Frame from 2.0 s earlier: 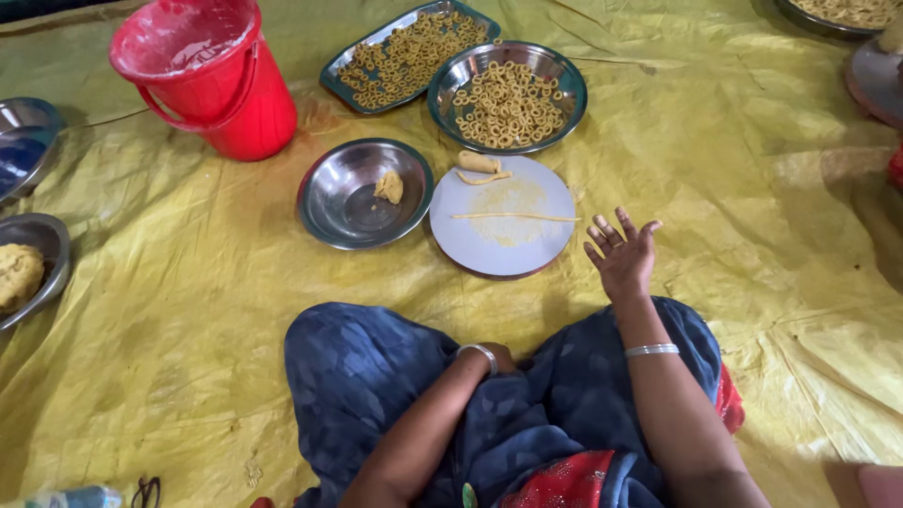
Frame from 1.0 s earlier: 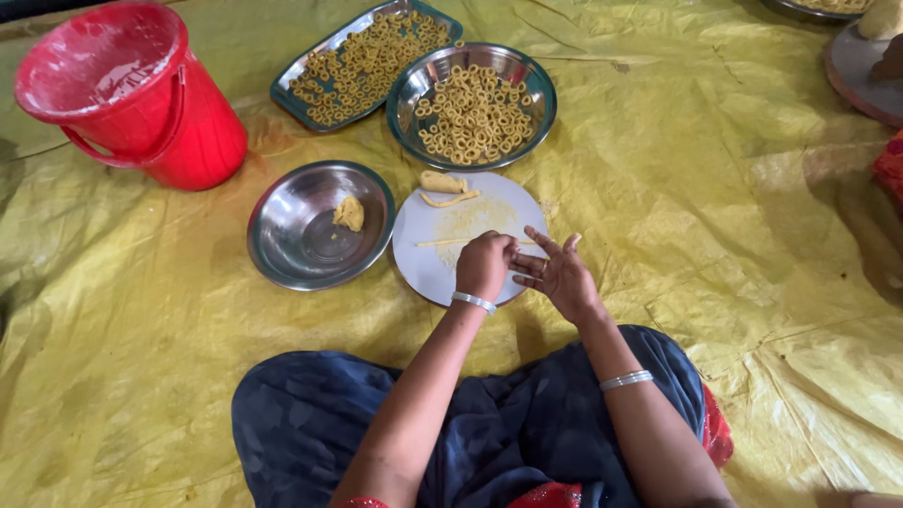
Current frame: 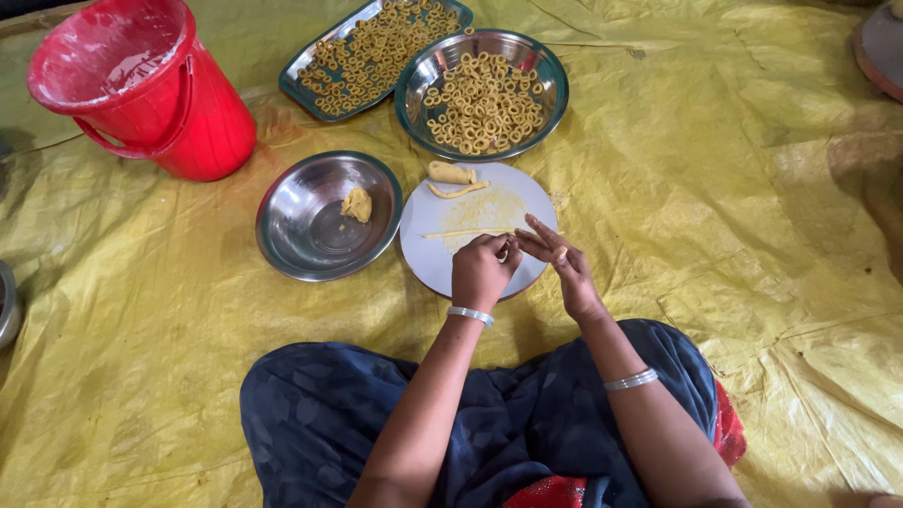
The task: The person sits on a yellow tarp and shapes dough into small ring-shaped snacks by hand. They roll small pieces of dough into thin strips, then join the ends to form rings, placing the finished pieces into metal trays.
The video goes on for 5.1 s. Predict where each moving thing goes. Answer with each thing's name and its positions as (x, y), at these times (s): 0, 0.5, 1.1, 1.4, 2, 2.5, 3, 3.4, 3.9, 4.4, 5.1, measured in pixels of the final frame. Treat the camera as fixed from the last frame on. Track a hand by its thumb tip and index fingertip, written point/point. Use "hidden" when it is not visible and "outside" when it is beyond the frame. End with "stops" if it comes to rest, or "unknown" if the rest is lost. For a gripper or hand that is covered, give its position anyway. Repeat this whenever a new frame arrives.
left hand: (516, 244)/(510, 243) (508, 241)/(509, 242) (513, 242)/(509, 245) (518, 237)/(517, 235) (509, 243)/(503, 243) (509, 240)/(506, 229) (518, 245)/(519, 236) (527, 251)/(527, 242) (534, 258)/(531, 252) (520, 251)/(516, 250) (497, 252)/(502, 248)
right hand: (559, 253)/(530, 219) (581, 243)/(536, 219) (568, 257)/(535, 220) (599, 235)/(542, 215) (601, 230)/(529, 220) (598, 234)/(531, 216) (555, 249)/(552, 255) (552, 250)/(549, 244) (582, 229)/(548, 222) (591, 231)/(551, 214) (571, 235)/(556, 213)

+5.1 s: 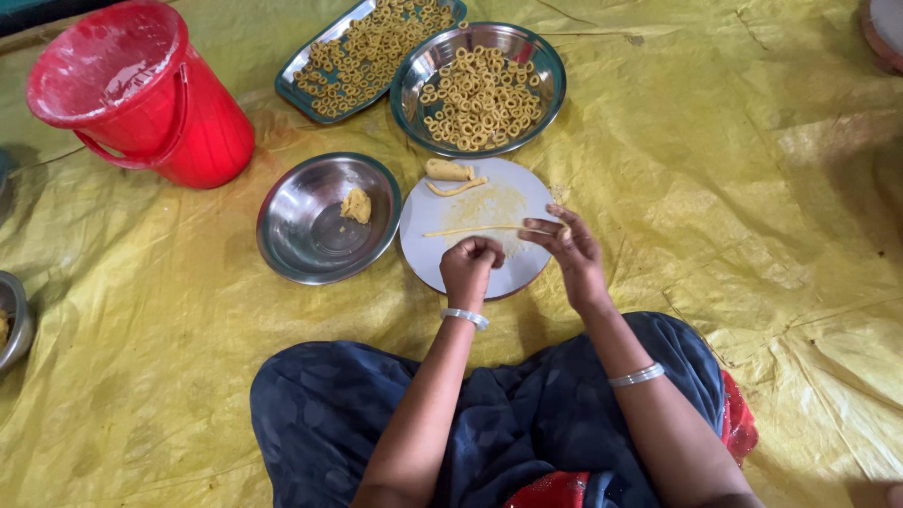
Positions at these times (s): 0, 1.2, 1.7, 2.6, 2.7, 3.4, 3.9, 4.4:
long thin dough strip: (491, 227) (491, 227) (428, 202) (340, 171) (342, 169) (346, 160) (357, 163) (356, 164)
left hand: (493, 249)/(498, 245) (464, 292)/(464, 293) (449, 265)/(462, 255) (473, 245)/(482, 242) (472, 242)/(479, 237) (483, 255)/(484, 232) (490, 264)/(491, 239) (484, 258)/(480, 235)
right hand: (564, 230)/(550, 208) (583, 239)/(584, 231) (572, 240)/(578, 235) (512, 247)/(509, 237) (517, 247)/(512, 240) (491, 260)/(493, 244) stops

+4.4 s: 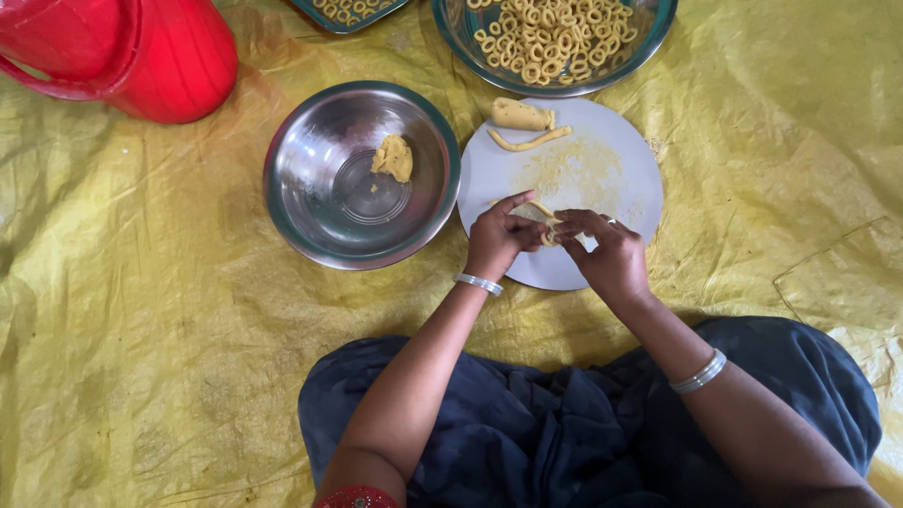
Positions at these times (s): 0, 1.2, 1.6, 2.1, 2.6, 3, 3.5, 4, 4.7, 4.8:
long thin dough strip: (543, 210) (532, 202) (526, 201) (534, 207) (543, 203) (561, 220) (569, 229) (580, 219) (598, 233) (599, 235)
left hand: (542, 227)/(533, 192) (543, 230)/(548, 209) (551, 248)/(551, 218) (546, 234)/(553, 229) (542, 241)/(543, 235) (536, 155)/(524, 117) (523, 216)/(530, 208) (549, 199)/(545, 190) (570, 210)/(568, 192) (569, 211)/(573, 194)
right hand: (559, 237)/(563, 216) (564, 245)/(554, 229) (570, 240)/(557, 236) (592, 214)/(594, 205) (591, 211)/(589, 199) (590, 218)/(589, 208) (591, 228)/(586, 208) (630, 215)/(629, 205) (610, 212)/(606, 205) (610, 214)/(607, 204)

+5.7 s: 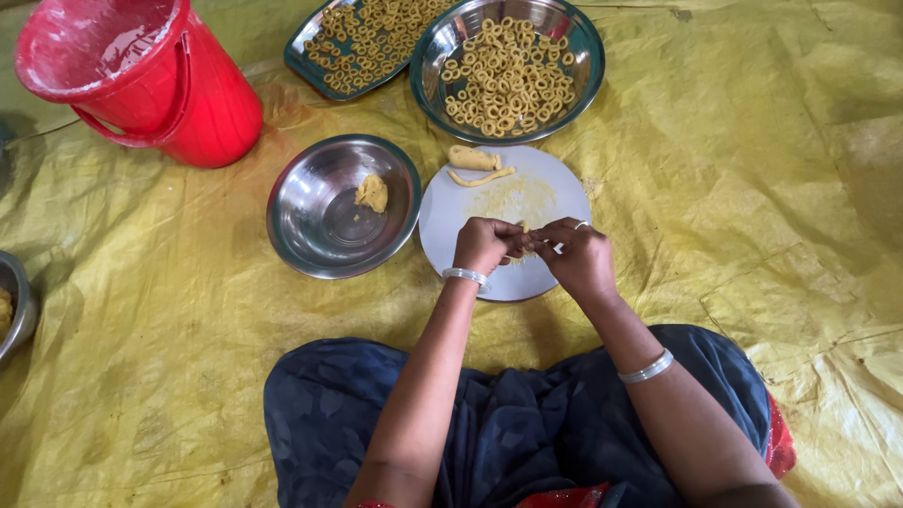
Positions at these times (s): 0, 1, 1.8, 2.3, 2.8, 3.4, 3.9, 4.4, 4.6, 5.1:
long thin dough strip: (525, 237) (541, 246) (544, 250) (539, 248) (528, 238) (515, 241) (521, 232) (527, 247) (528, 249) (528, 260)
left hand: (527, 237)/(521, 237) (519, 249)/(499, 216) (519, 265)/(520, 250) (499, 126)/(496, 119) (528, 254)/(541, 268) (508, 229)/(514, 224) (517, 240)/(513, 216) (519, 241)/(507, 208) (520, 244)/(505, 215) (516, 259)/(514, 234)
right hand: (529, 241)/(533, 235) (551, 228)/(546, 223) (550, 234)/(544, 229) (545, 238)/(540, 233) (535, 240)/(533, 228) (531, 249)/(535, 227) (532, 246)/(535, 233) (530, 246)/(535, 227) (533, 247)/(531, 231) (529, 268)/(521, 254)

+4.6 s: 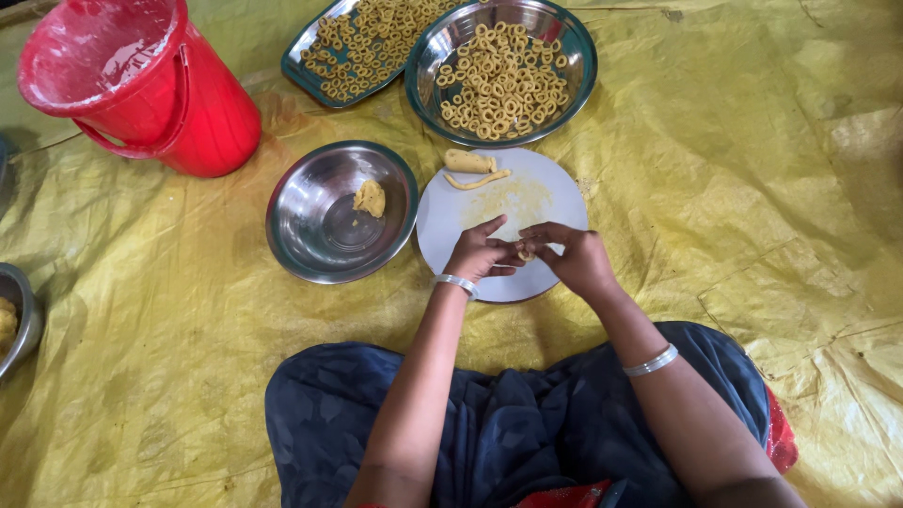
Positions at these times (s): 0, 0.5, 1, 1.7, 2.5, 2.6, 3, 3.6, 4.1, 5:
long thin dough strip: (526, 250) (527, 261) (539, 244) (540, 244) (533, 233) (533, 235) (526, 241) (524, 249) (525, 254) (526, 277)
left hand: (519, 245)/(504, 216) (515, 260)/(514, 236) (504, 252)/(515, 250) (476, 138)/(480, 111) (513, 251)/(508, 233) (517, 252)/(511, 235) (514, 240)/(505, 215) (523, 249)/(510, 219) (517, 254)/(505, 216) (520, 269)/(521, 258)
right hand: (531, 248)/(528, 232) (528, 269)/(520, 255) (545, 244)/(539, 235) (544, 247)/(541, 238) (544, 233)/(546, 222) (542, 234)/(544, 223) (534, 242)/(537, 230) (531, 248)/(527, 235) (552, 231)/(552, 206) (530, 251)/(520, 264)

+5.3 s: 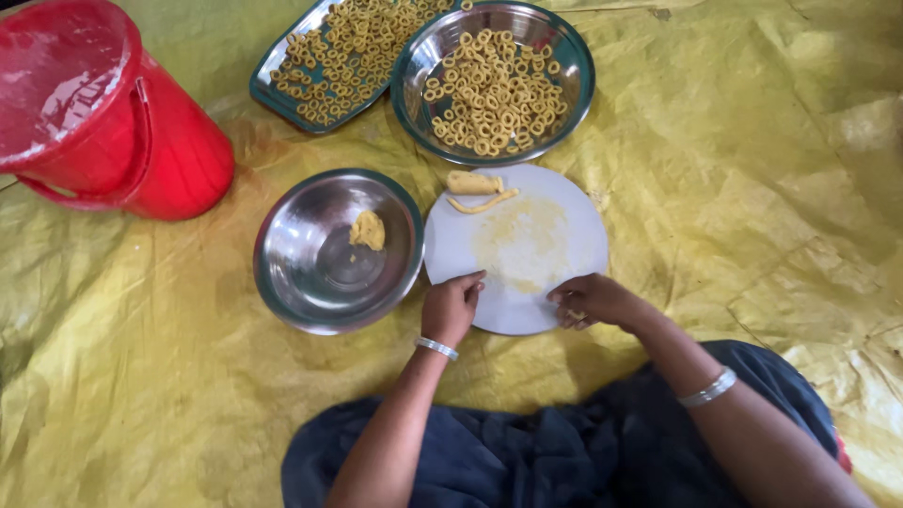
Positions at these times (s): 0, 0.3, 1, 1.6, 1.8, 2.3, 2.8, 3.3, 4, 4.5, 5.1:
short thick dough strip: (480, 207) (480, 207) (484, 198) (503, 256) (493, 256) (483, 227) (472, 235) (488, 261) (461, 220) stops
left hand: (482, 282)/(486, 270) (480, 254)/(483, 243) (510, 253)/(512, 248) (514, 267)/(519, 251) (485, 260)/(493, 242) (468, 255)/(437, 204) (483, 248)/(456, 200) (490, 269)/(485, 267) (484, 268)/(463, 212) (485, 285)/(460, 204) (489, 285)/(462, 208)
right hand: (559, 300)/(551, 298) (561, 111)/(561, 93) (524, 213)/(534, 204) (531, 258)/(525, 247) (547, 259)/(544, 234) (496, 222)/(524, 173) (497, 236)/(522, 181) (509, 276)/(526, 225) (515, 224)/(544, 174) (509, 265)/(543, 218) (502, 247)/(537, 201)

